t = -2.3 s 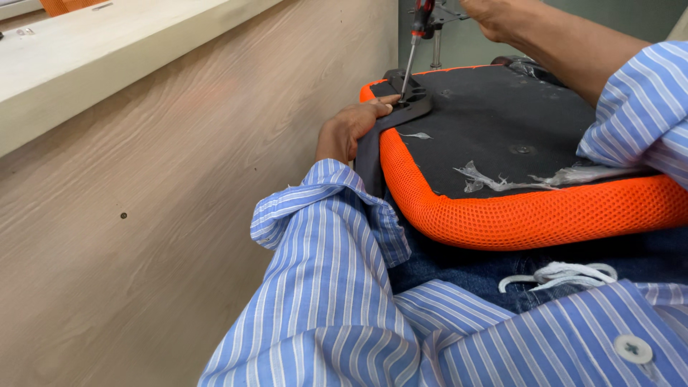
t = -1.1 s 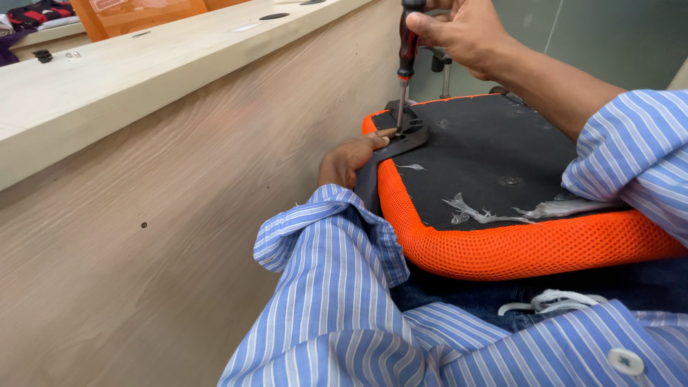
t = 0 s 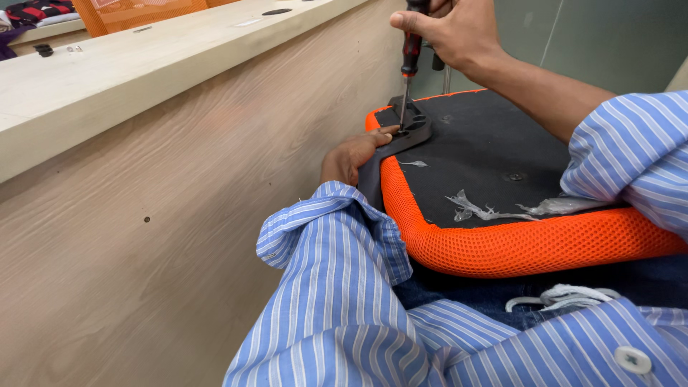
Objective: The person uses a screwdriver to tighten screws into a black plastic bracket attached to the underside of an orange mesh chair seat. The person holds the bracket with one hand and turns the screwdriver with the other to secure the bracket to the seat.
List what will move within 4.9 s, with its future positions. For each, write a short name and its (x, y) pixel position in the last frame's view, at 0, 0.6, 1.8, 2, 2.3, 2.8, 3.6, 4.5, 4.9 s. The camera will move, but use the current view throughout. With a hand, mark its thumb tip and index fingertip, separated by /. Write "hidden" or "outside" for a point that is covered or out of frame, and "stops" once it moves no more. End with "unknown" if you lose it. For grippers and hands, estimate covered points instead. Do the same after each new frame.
red and black screwdriver: (411, 56) (405, 61) (421, 56) (424, 63) (436, 57) (439, 58) (458, 65) (416, 73) (405, 80)
orange mesh chair seat: (518, 176) (518, 176) (518, 176) (518, 176) (527, 179) (525, 174) (531, 172) (545, 178) (530, 182)
black plastic armrest bracket: (410, 133) (408, 134) (412, 132) (416, 136) (427, 132) (423, 130) (421, 130) (415, 140) (411, 147)
left hand: (389, 135)/(397, 128) (388, 137)/(396, 128) (391, 137)/(402, 125) (399, 137)/(406, 128) (422, 129)/(413, 124) (418, 124)/(410, 121) (416, 124)/(410, 120) (406, 135)/(399, 132) (405, 138)/(397, 138)
right hand: (403, 21)/(417, 22) (404, 20)/(406, 24) (431, 17)/(424, 14) (427, 31)/(437, 15) (446, 30)/outside (452, 39)/outside (485, 45)/outside (410, 88)/(426, 10) (394, 98)/(411, 24)

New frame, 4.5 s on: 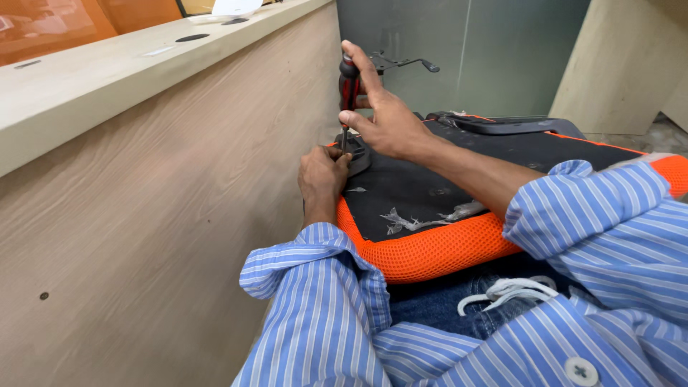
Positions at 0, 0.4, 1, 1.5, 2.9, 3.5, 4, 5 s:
orange mesh chair seat: (473, 188) (463, 193) (466, 194) (462, 195) (458, 194) stops
right hand: (345, 112)/(350, 41) (331, 123)/(337, 54) (335, 126)/(342, 60) (351, 97)/(352, 72) (353, 92)/(343, 88) (351, 99)/(361, 45) (349, 107)/(368, 41) (351, 110)/(374, 44)

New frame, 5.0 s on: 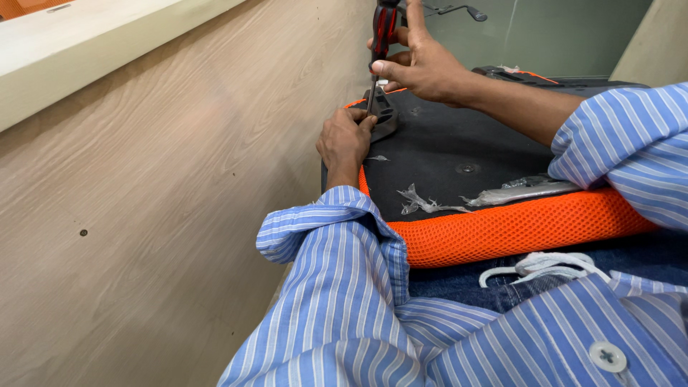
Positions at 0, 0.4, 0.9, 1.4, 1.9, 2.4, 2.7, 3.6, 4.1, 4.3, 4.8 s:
red and black screwdriver: (380, 49) (380, 49) (380, 50) (368, 52) (368, 50) (369, 52) (361, 57) (364, 54) (378, 54) (376, 52) (362, 56)
right hand: (379, 66)/outside (381, 65)/outside (381, 61)/outside (363, 75)/(356, 48) (362, 70)/(355, 45) (361, 71)/(356, 46) (360, 75)/(350, 50) (360, 82)/(352, 53) (364, 78)/(367, 41) (364, 75)/(361, 47) (364, 68)/(354, 49)

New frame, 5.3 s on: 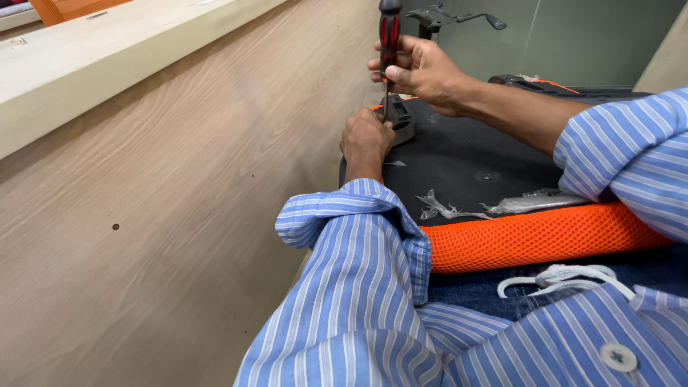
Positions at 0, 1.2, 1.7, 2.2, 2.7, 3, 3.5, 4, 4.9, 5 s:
right hand: (385, 74)/(379, 48) (383, 78)/(385, 53) (380, 78)/(373, 57) (376, 87)/(375, 61) (378, 77)/(383, 50) (386, 76)/(384, 47) (370, 88)/(366, 56) (378, 79)/(381, 49) (377, 84)/(389, 54) (373, 87)/(383, 53)

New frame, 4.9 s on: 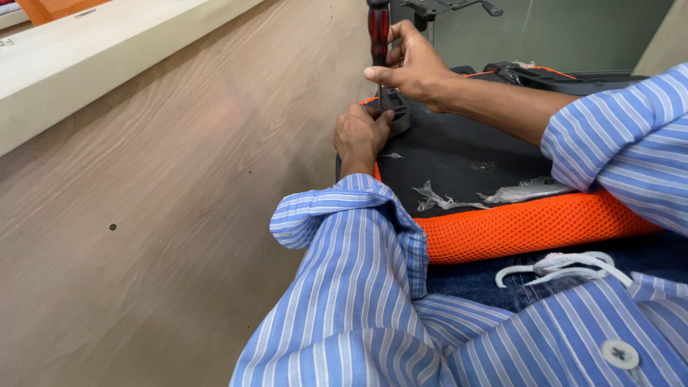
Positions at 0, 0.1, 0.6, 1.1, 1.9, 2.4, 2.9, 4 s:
red and black screwdriver: (378, 51) (381, 52) (381, 58) (388, 53) (374, 57) (369, 58) (385, 57) (369, 61)
right hand: (372, 75)/(384, 42) (368, 78)/(378, 42) (359, 88)/(372, 70) (372, 78)/(383, 49) (369, 79)/(363, 57) (370, 78)/(361, 50) (374, 79)/(371, 55) (369, 74)/(363, 53)

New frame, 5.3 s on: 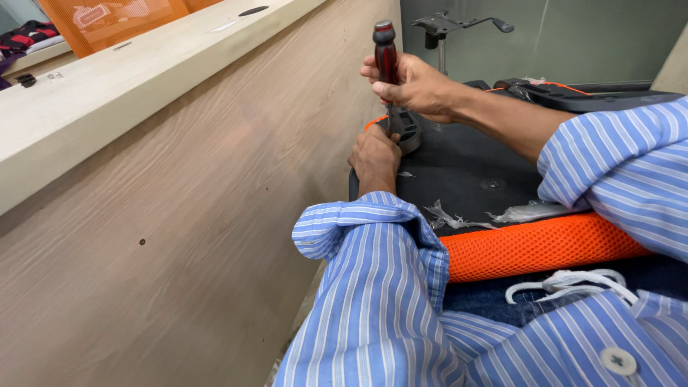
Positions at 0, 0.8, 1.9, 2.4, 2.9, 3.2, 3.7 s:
right hand: (373, 94)/(366, 67) (373, 83)/(366, 44) (376, 63)/(370, 33) (384, 71)/(372, 34) (375, 70)/(389, 25) (383, 70)/(367, 26) (380, 64)/(377, 23)

